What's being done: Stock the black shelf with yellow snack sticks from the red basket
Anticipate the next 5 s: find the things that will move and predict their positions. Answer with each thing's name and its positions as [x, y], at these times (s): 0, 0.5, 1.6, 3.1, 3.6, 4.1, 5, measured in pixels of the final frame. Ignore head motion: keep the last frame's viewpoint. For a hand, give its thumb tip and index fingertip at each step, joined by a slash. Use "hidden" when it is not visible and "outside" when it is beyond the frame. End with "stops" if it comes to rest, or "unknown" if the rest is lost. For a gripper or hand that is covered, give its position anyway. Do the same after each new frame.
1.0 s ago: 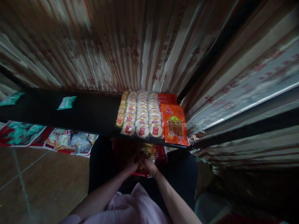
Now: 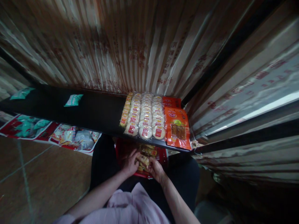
yellow wrapped snack stick: [143, 160] [144, 161] [140, 160] [133, 155] [128, 149] [121, 133] [122, 124]
left hand: [137, 163]/[140, 154] [136, 163]/[140, 158] [135, 158]/[138, 158] [131, 154]/[130, 150] [124, 149]/[124, 147] [118, 138]/[118, 134] [120, 126]/[120, 123]
right hand: [147, 159]/[147, 159] [146, 158]/[146, 159] [146, 156]/[144, 161] [136, 160]/[137, 162] [130, 155]/[131, 153] [124, 139]/[125, 138] [125, 131]/[122, 128]

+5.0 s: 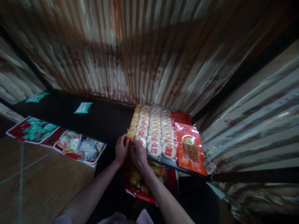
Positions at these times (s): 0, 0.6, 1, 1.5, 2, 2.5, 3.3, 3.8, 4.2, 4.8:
yellow wrapped snack stick: [129, 138] [130, 137] [130, 139] [131, 136] [131, 135] [132, 132] [132, 138] stops
left hand: [128, 140]/[128, 135] [128, 140]/[128, 136] [128, 140]/[126, 136] [130, 139]/[129, 136] [130, 137]/[129, 136] [128, 130]/[128, 124] [128, 122]/[129, 120] [125, 118]/[130, 116] [130, 115]/[135, 115] [132, 109]/[138, 109]
right hand: [133, 146]/[130, 141] [134, 145]/[131, 140] [136, 141]/[134, 134] [135, 136]/[135, 129] [135, 136]/[135, 129] [135, 136]/[135, 128] stops

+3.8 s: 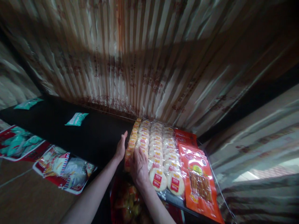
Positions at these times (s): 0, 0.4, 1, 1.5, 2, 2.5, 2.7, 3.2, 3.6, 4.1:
left hand: [122, 135]/[127, 132] [128, 132]/[133, 131] [130, 125]/[136, 125] unknown
right hand: [133, 159]/[134, 149] [133, 159]/[134, 149] [133, 160]/[134, 149] [133, 159]/[135, 150] [133, 159]/[135, 150] [134, 164]/[136, 153] [137, 171]/[138, 159] [150, 194]/[149, 180] [163, 209]/[162, 195] [161, 217]/[157, 206]

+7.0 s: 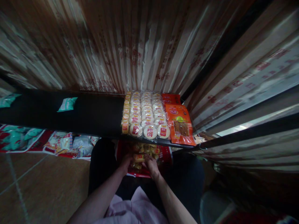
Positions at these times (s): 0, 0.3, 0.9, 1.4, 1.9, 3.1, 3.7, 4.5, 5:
yellow wrapped snack stick: [139, 158] [141, 160] [139, 165] [137, 165] [137, 161] [136, 159] [137, 161] [134, 163] [133, 164]
left hand: [134, 158]/[135, 156] [135, 158]/[137, 158] [136, 164]/[137, 166] [137, 164]/[136, 166] [136, 161]/[135, 162] [136, 159]/[136, 158] [133, 156]/[132, 155] [131, 157]/[131, 153] [130, 157]/[130, 154]
right hand: [144, 156]/[144, 155] [146, 158]/[147, 158] [142, 163]/[142, 161] [149, 155]/[147, 153] [151, 147]/[151, 145] [142, 155]/[143, 155] [142, 160]/[142, 157] [136, 165]/[136, 162] [135, 166]/[136, 164]

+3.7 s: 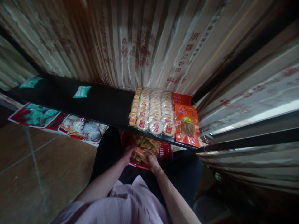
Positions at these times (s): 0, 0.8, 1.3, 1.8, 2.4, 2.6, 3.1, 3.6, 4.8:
yellow wrapped snack stick: [140, 152] [137, 153] [136, 154] [138, 152] [141, 152] [141, 153] [142, 151] [141, 150] [130, 118]
left hand: [136, 148]/[135, 147] [134, 148]/[135, 145] [134, 148]/[133, 145] [136, 148]/[135, 146] [138, 152]/[138, 149] [140, 153]/[138, 150] [141, 151]/[139, 149] [138, 150]/[138, 149] [126, 120]/[127, 119]
right hand: [144, 153]/[144, 150] [139, 155]/[139, 153] [138, 156]/[138, 155] [140, 153]/[143, 154] [143, 152]/[143, 151] [142, 152]/[143, 152] [141, 152]/[142, 151] [139, 151]/[141, 152] [129, 124]/[129, 123]

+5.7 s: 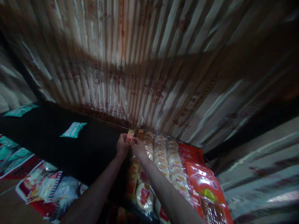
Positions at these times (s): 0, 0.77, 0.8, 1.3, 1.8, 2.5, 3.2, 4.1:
yellow wrapped snack stick: [130, 136] [133, 129] [133, 129] [135, 131] stops
left hand: [127, 139]/[128, 136] [130, 134]/[131, 132] [130, 134]/[132, 132] [131, 135]/[133, 133] [130, 135]/[132, 134] [132, 135]/[133, 133] [132, 142]/[136, 140] outside
right hand: [130, 141]/[128, 138] [130, 133]/[128, 133] [130, 133]/[128, 133] [129, 133]/[127, 133] [128, 133]/[127, 128] [133, 133]/[135, 131] [141, 152]/[138, 146] outside

